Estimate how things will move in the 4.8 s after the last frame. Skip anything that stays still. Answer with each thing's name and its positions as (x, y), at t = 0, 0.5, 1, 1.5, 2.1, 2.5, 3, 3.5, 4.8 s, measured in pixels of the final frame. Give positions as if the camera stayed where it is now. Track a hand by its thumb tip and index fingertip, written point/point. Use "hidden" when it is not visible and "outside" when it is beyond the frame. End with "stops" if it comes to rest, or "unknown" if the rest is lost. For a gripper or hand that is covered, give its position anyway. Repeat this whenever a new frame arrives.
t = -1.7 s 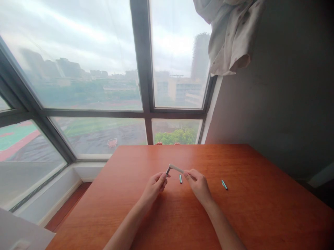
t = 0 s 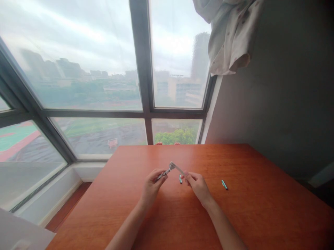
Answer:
right hand: (186, 172)/(180, 180) (186, 172)/(181, 181) (186, 172)/(180, 180) (186, 171)/(181, 180) (186, 175)/(183, 176) (188, 172)/(186, 173) (188, 173)/(186, 175) stops

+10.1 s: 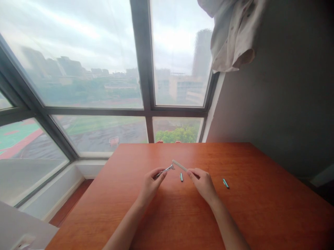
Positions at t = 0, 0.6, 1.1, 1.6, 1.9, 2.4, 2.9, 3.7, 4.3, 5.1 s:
right hand: (189, 172)/(186, 173) (189, 173)/(186, 176) (189, 172)/(188, 180) (189, 173)/(187, 179) (189, 172)/(186, 177) (189, 173)/(186, 179) (188, 173)/(186, 180) (189, 172)/(186, 176) (187, 174)/(186, 182) (184, 174)/(181, 179)

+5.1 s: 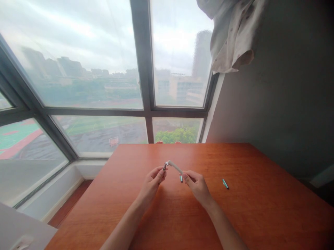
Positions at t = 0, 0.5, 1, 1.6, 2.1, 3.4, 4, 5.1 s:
left hand: (165, 171)/(168, 168) (166, 171)/(170, 170) (167, 173)/(169, 171) (167, 172)/(169, 172) (168, 173)/(170, 174) (168, 173)/(170, 175) (164, 171)/(165, 168) (164, 172)/(166, 168)

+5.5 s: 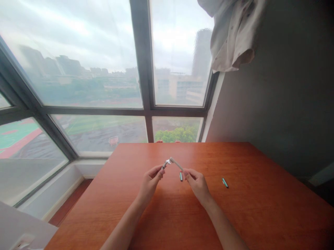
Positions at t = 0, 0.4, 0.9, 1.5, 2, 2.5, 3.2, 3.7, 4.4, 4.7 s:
right hand: (185, 171)/(180, 173) (185, 171)/(182, 177) (189, 172)/(186, 177) (188, 171)/(183, 175) stops

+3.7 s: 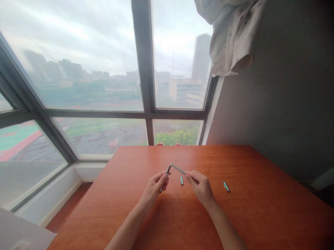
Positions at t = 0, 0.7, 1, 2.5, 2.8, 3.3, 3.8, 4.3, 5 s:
gray toothbrush: (186, 174) (186, 174) (186, 174) (186, 174) (187, 173) (186, 175) (186, 173) (207, 171) (209, 178)
right hand: (187, 176)/(184, 177) (187, 175)/(184, 177) (188, 176)/(184, 178) (188, 176)/(184, 176) (189, 174)/(185, 175) (187, 175)/(181, 179) (188, 174)/(183, 176) (209, 170)/(208, 176) (210, 178)/(211, 181)

